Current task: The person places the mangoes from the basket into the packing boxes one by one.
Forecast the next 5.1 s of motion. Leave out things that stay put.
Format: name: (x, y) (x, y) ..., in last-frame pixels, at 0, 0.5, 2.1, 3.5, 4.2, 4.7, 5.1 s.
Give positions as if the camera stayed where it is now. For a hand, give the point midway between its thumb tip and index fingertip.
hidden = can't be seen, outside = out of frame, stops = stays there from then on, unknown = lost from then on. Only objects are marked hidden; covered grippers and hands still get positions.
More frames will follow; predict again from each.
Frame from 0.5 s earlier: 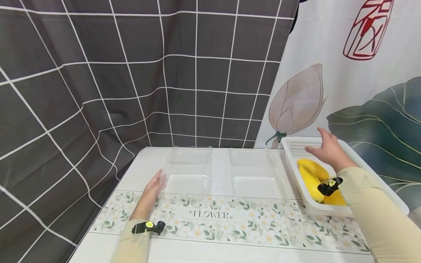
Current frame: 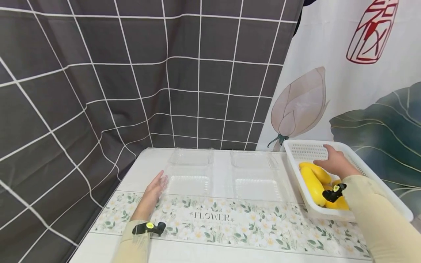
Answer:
small yellow mango: (316, 172) (316, 172) (318, 167) (282, 150) (253, 156) (229, 160) (213, 164)
right hand: (324, 155) (322, 166) (322, 171) (285, 150) (255, 157) (232, 160) (214, 164)

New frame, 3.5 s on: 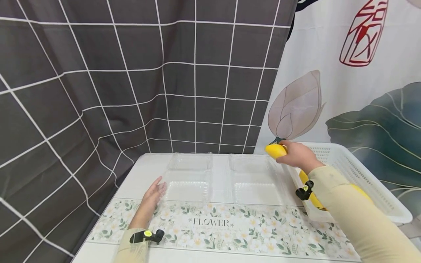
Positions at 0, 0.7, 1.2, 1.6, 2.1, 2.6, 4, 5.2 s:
small yellow mango: (279, 152) (250, 159) (227, 163) (210, 168) (193, 177) (187, 186) (177, 191) (176, 193)
right hand: (283, 152) (253, 160) (230, 164) (212, 168) (195, 178) (190, 187) (179, 191) (184, 180)

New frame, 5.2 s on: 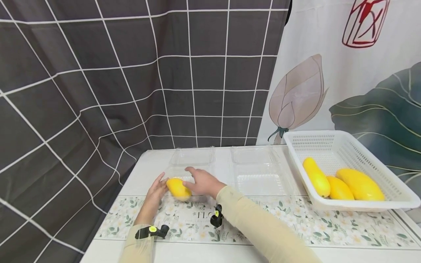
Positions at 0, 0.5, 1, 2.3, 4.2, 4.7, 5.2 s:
large yellow mango: (317, 177) (317, 177) (317, 177) (317, 177) hidden (320, 168) (312, 157)
right hand: (186, 176) (211, 151) (232, 139) (303, 141) unknown

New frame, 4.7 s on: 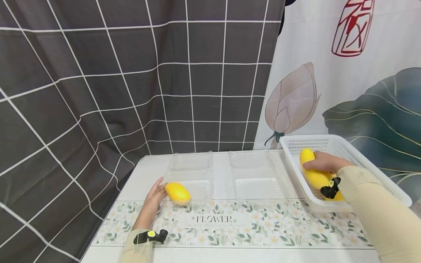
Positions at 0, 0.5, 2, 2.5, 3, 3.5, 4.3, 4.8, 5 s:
large yellow mango: (314, 169) (307, 158) (226, 163) (206, 170) (195, 178) (192, 182) stops
right hand: (311, 165) (300, 154) (222, 159) (201, 166) (192, 174) (189, 178) (187, 179) (185, 179) (184, 179)

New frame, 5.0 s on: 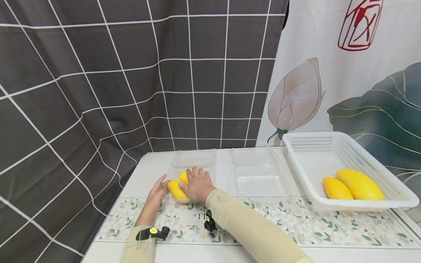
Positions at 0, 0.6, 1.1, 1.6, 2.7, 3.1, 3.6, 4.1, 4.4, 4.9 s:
clear plastic clamshell box: (193, 177) (193, 177) (191, 179) (192, 182) (191, 179) (190, 180) (190, 184) (189, 190) (189, 185) (191, 177)
left hand: (168, 181) (164, 180) (166, 176) (167, 178) (168, 174) (163, 169) (158, 168) (162, 174) (164, 175) (167, 174)
right hand: (186, 176) (216, 163) (220, 169) (218, 171) (218, 166) (219, 160) (220, 158) (213, 170) stops

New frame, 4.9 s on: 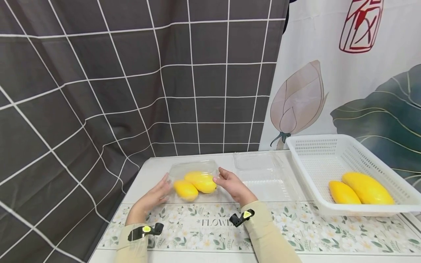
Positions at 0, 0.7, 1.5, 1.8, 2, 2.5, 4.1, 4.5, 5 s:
left hand: (170, 179) (175, 185) (175, 183) (171, 183) (171, 183) (172, 182) (164, 174) (211, 170) (211, 172)
right hand: (218, 174) (218, 180) (222, 177) stops

